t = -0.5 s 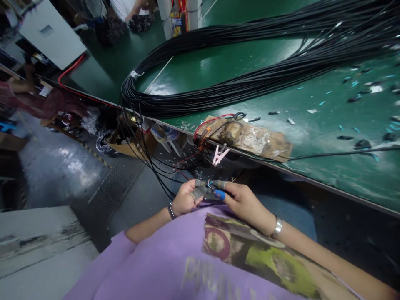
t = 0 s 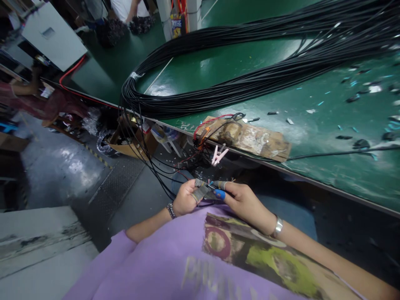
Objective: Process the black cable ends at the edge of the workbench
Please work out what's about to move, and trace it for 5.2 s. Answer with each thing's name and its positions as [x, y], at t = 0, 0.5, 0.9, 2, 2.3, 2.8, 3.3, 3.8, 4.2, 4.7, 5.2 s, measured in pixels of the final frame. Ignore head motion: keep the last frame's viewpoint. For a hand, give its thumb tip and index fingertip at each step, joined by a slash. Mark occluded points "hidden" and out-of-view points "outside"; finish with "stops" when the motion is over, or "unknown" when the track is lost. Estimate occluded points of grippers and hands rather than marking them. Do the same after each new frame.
small black snips: [215, 188] [216, 186] [212, 189] [212, 188] [217, 187] [222, 185] [227, 182] [232, 179] [228, 182] [222, 185] hidden
left hand: [211, 190]/[204, 192] [206, 184]/[201, 187] [205, 192]/[203, 188] [208, 184]/[200, 189] [206, 185]/[199, 189] [214, 191]/[204, 191] [216, 194]/[205, 194] [211, 193]/[202, 197] [208, 196]/[200, 198] [215, 196]/[205, 196] [205, 197]/[208, 196]
right hand: [215, 189]/[216, 199] [217, 189]/[214, 192] [209, 190]/[213, 200] [209, 191]/[215, 200] [212, 191]/[214, 193] [220, 197]/[216, 198] [222, 195]/[215, 193] [216, 187]/[222, 192] [217, 196]/[223, 202] [215, 190]/[217, 194] [223, 192]/[221, 194]

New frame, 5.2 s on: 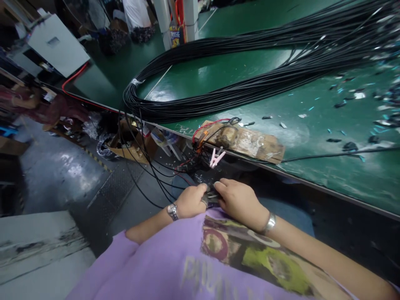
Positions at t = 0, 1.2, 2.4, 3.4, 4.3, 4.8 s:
black cables with stripped ends: [210, 194] [209, 194] [207, 191] [209, 191] [207, 191] [196, 192]
small black snips: hidden [225, 186] [244, 177] hidden hidden [236, 184]
left hand: [204, 200]/[207, 199] [207, 197]/[206, 200] [207, 191]/[199, 196] [213, 196]/[207, 196] [212, 197]/[205, 197] [195, 194]/[187, 200]
right hand: [222, 195]/[220, 197] [212, 193]/[216, 196] [223, 176]/[231, 183] [213, 188]/[218, 190] [213, 189]/[219, 192] [220, 181]/[228, 191]

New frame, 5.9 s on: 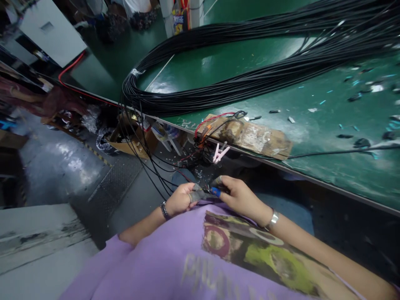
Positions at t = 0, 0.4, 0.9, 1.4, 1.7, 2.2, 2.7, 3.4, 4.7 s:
left hand: [209, 192]/[199, 197] [212, 190]/[204, 194] [210, 190]/[202, 195] [214, 203]/[208, 200] [215, 196]/[208, 198] [214, 200]/[203, 201] [206, 194]/[198, 197] [214, 194]/[201, 198] [215, 203]/[206, 203]
right hand: [214, 191]/[215, 193] [215, 190]/[219, 193] [214, 187]/[218, 187] [222, 203]/[224, 203] [217, 195]/[220, 196] [219, 186]/[226, 191] [214, 188]/[214, 187] [208, 189]/[212, 185] [212, 196]/[218, 199]

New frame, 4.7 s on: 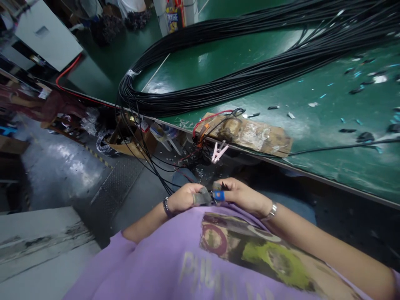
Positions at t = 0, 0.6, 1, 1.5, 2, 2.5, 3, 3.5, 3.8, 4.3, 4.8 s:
black cables with stripped ends: [210, 197] [208, 196] [207, 196] [206, 191] stops
small black snips: [223, 187] [222, 186] [220, 183] [223, 180] [226, 177] [242, 173] [221, 182] [227, 178] [223, 182] [218, 184] [224, 181]
left hand: [215, 204]/[207, 203] [212, 199]/[200, 201] [213, 200]/[202, 201] [215, 197]/[205, 194] [216, 195]/[207, 194] [210, 192]/[200, 197] [212, 195]/[205, 195] [212, 196]/[206, 197] [211, 197]/[208, 194] [216, 202]/[210, 200] [215, 195]/[208, 196]
right hand: [211, 196]/[219, 199] [210, 193]/[215, 197] [208, 192]/[213, 190] [220, 192]/[213, 193] [217, 186]/[218, 184] [222, 176]/[230, 175] [210, 188]/[216, 192] [216, 176]/[218, 184] [211, 184]/[212, 193] [205, 189]/[215, 194] [210, 187]/[212, 180]

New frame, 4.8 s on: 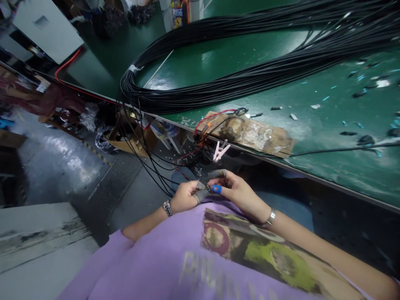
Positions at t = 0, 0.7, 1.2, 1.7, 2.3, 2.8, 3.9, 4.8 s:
left hand: [215, 194]/[207, 195] [217, 197]/[206, 196] [215, 194]/[206, 195] [212, 190]/[203, 193] [211, 188]/[203, 191] [207, 184]/[201, 186] [212, 190]/[207, 192] [210, 185]/[204, 188]
right hand: [210, 185]/[212, 179] [209, 189]/[211, 184] [209, 185]/[213, 185] [211, 183]/[212, 180] [213, 182]/[213, 177] [217, 180]/[216, 177] [213, 179]/[215, 177] [214, 183]/[213, 184]

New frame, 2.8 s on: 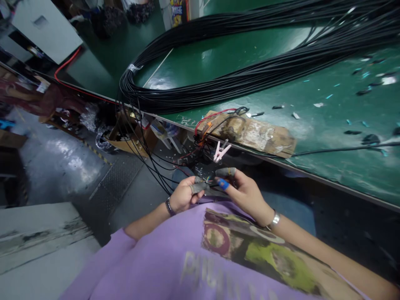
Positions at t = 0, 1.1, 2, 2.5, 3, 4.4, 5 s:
black cables with stripped ends: [206, 182] [207, 184] [208, 184] [207, 185] [210, 188] [204, 167] [210, 162]
small black snips: [229, 178] [226, 176] [228, 184] [227, 180] [227, 177] [230, 165] [227, 160]
left hand: [207, 184]/[202, 187] [213, 191]/[208, 192] [211, 186]/[204, 189] [214, 191]/[203, 191] [204, 186]/[205, 185] [204, 170]/[200, 170] [209, 166]/[208, 167]
right hand: [218, 181]/[216, 178] [214, 180]/[215, 178] [215, 184]/[214, 184] [213, 190]/[212, 191] [212, 179]/[217, 187] [225, 144]/[217, 160] [223, 141]/[217, 155]

